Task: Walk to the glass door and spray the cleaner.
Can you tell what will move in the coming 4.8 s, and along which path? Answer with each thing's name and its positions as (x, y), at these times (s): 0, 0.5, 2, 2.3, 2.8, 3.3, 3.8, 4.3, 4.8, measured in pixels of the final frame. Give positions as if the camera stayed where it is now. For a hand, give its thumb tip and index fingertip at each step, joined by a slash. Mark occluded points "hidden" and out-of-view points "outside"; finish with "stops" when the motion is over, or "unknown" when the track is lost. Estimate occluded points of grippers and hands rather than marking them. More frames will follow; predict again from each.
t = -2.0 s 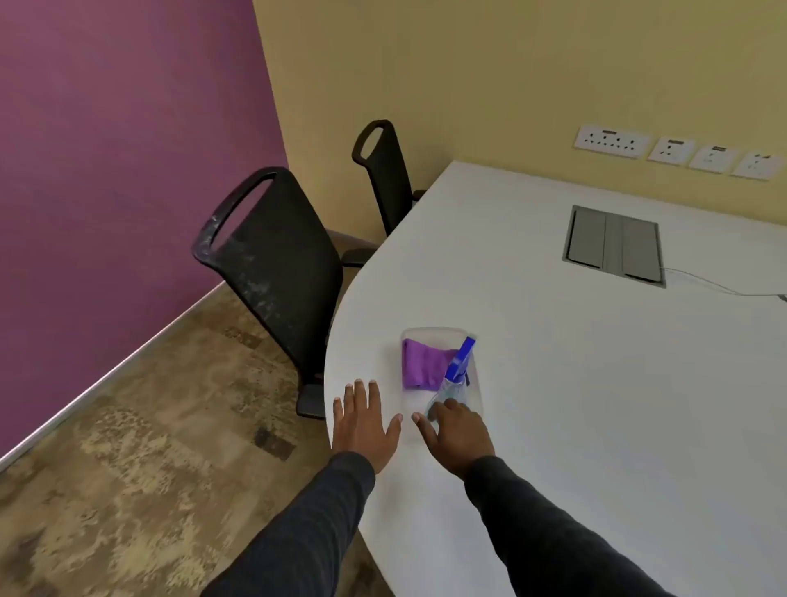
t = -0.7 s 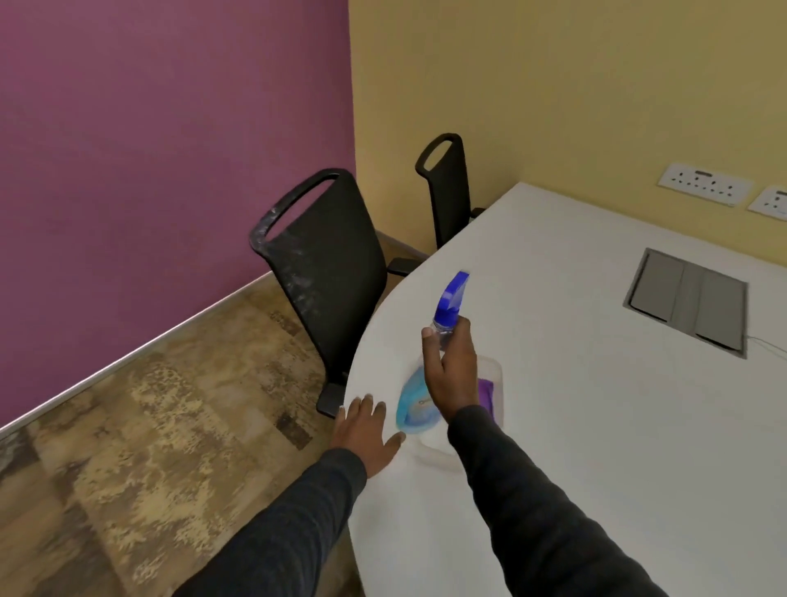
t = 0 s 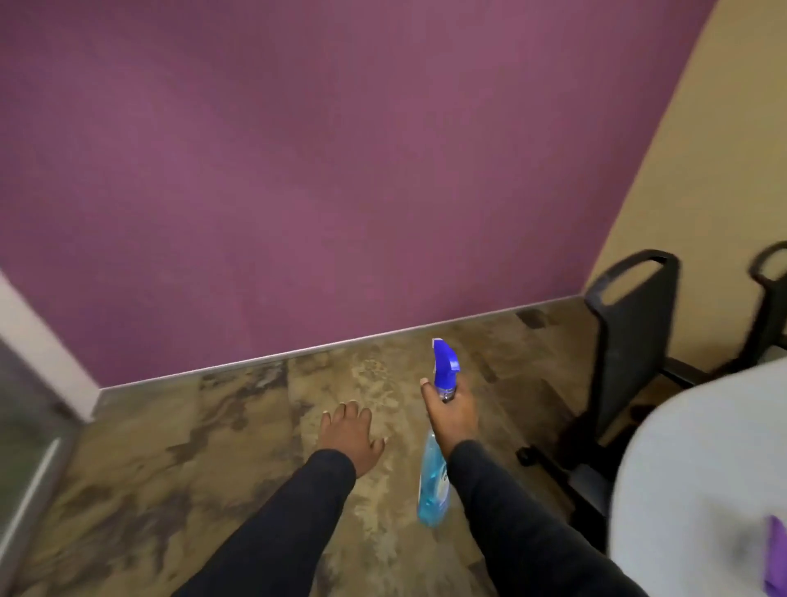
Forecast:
blue spray bottle of cleaner: (437, 446) (196, 406) outside outside outside outside outside outside outside
left hand: (384, 436)/(366, 415) (172, 420)/(147, 413) outside outside outside outside outside outside outside
right hand: (424, 385)/(434, 395) (159, 357)/(170, 350) outside outside outside outside outside outside outside

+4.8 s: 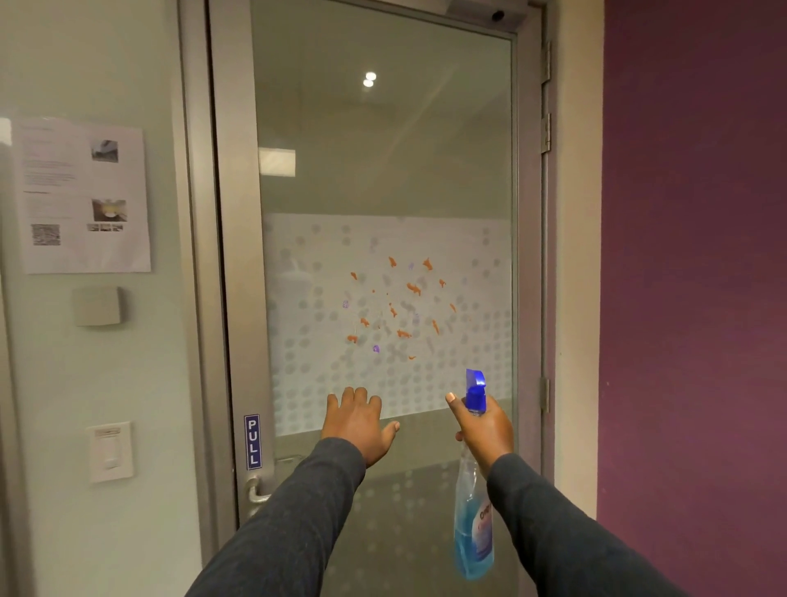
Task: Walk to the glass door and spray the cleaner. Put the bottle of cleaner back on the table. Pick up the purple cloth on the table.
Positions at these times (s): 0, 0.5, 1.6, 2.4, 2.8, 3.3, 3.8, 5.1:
blue spray bottle of cleaner: (472, 482) outside hidden hidden hidden hidden hidden hidden
left hand: (393, 420)/(370, 403) (411, 489)/(392, 463) unknown
right hand: (451, 396)/(459, 410) (456, 491)/(468, 509) unknown

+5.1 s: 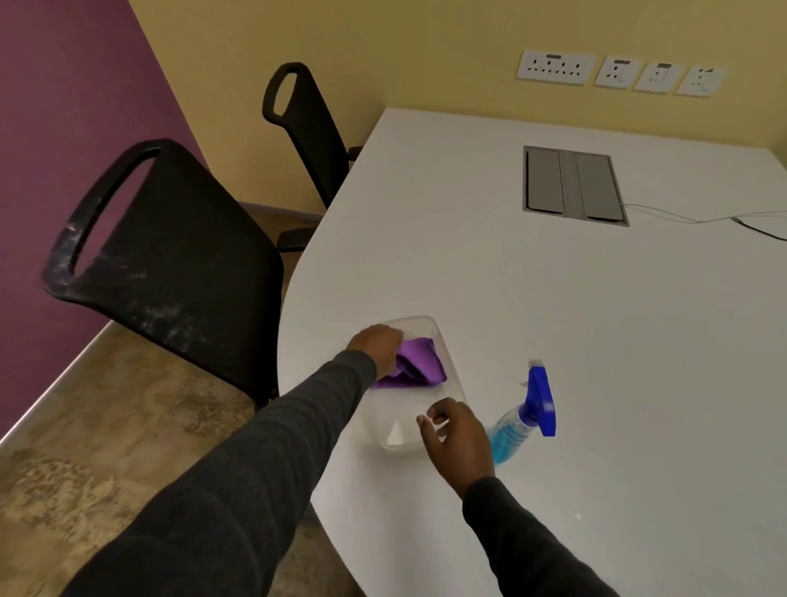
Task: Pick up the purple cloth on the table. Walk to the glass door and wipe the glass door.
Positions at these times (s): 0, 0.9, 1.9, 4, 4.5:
purple cloth: (413, 364) (156, 425) hidden hidden hidden
left hand: (391, 360)/(394, 349) (106, 464)/(103, 447) unknown
right hand: (417, 416)/(428, 414) (133, 396)/(118, 393) unknown

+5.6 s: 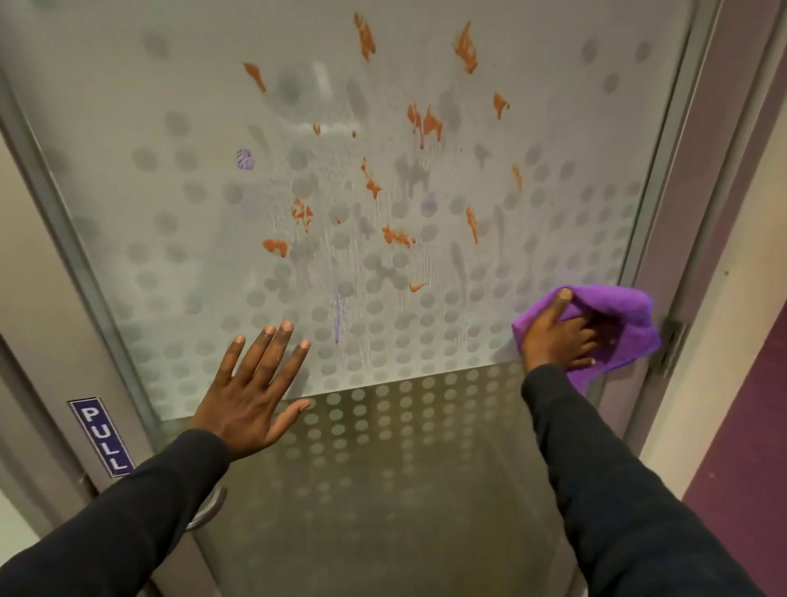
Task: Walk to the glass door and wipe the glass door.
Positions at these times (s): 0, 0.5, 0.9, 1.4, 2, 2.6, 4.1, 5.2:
purple cloth: (590, 330) (444, 344) (539, 280) (365, 373) (460, 260) (512, 196) (330, 306) (333, 212)
left hand: (303, 396)/(296, 339) (301, 391)/(298, 338) (301, 392)/(299, 338) (291, 389)/(300, 336) (220, 305)/(209, 246) (155, 201)/(116, 116) stops
right hand: (566, 295)/(601, 318) (391, 334)/(444, 323) (469, 256)/(542, 235) (298, 381)/(334, 329) (406, 223)/(472, 202) (457, 168)/(512, 130) (312, 329)/(279, 305) (268, 233)/(285, 156)

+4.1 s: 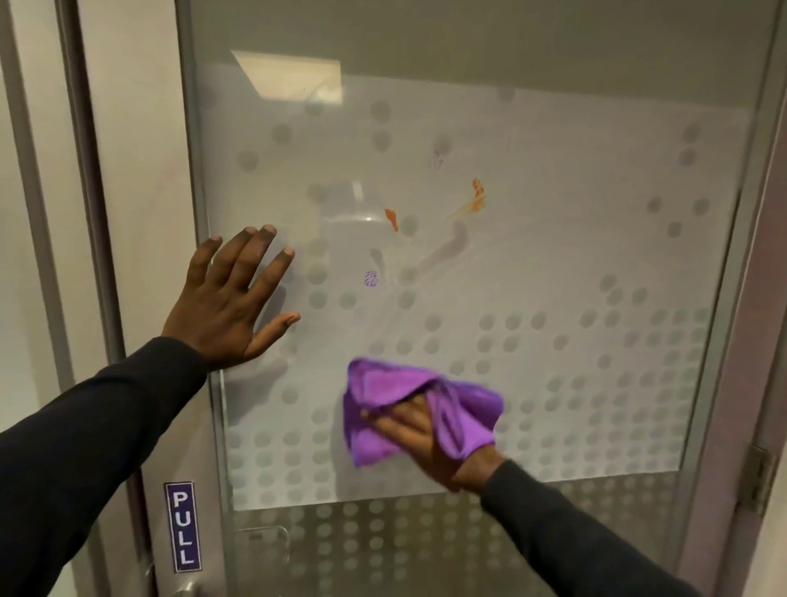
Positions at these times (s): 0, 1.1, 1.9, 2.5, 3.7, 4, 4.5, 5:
purple cloth: (418, 409) (438, 325) (420, 236) (494, 152) (349, 333) (303, 151) (282, 457) (360, 385)
left hand: (295, 307)/(282, 238) (293, 307)/(281, 241) (293, 310)/(282, 244) (292, 310)/(282, 243) (231, 268)/(207, 200) (196, 246)/(176, 181) (180, 243)/(170, 186) (184, 248)/(171, 187)
right hand: (398, 429)/(373, 404) (377, 339)/(401, 277) (361, 251)/(377, 188) (427, 154)/(458, 91) (342, 360)/(297, 321) (242, 197)/(260, 100) (269, 468)/(238, 427) (355, 330)/(336, 322)

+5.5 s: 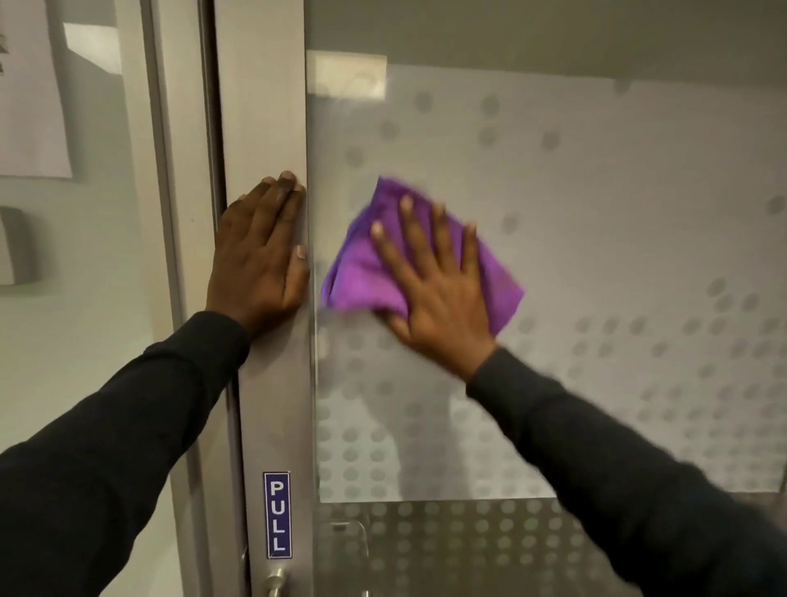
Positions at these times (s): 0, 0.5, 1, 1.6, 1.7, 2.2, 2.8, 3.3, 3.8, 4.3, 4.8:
purple cloth: (418, 262) (385, 398) (424, 171) (379, 526) (392, 481) (506, 244) (584, 237) (519, 415) outside (673, 301) outside
left hand: (303, 242)/(290, 182) (304, 247)/(289, 183) (313, 242)/(292, 184) (313, 243)/(288, 182) (314, 244)/(289, 181) (330, 249)/(297, 182) (499, 253)/(485, 186) (592, 242)/(578, 176) (570, 269)/(563, 203) (581, 257)/(576, 191) (584, 254)/(580, 186)
right hand: (367, 298)/(385, 229) (356, 432)/(337, 377) (369, 200)/(366, 135) (379, 541)/(336, 529) (392, 491)/(351, 474) (462, 268)/(470, 210) (542, 263)/(543, 204) (491, 437)/(484, 387) (762, 185)/outside (626, 326)/(634, 270) outside

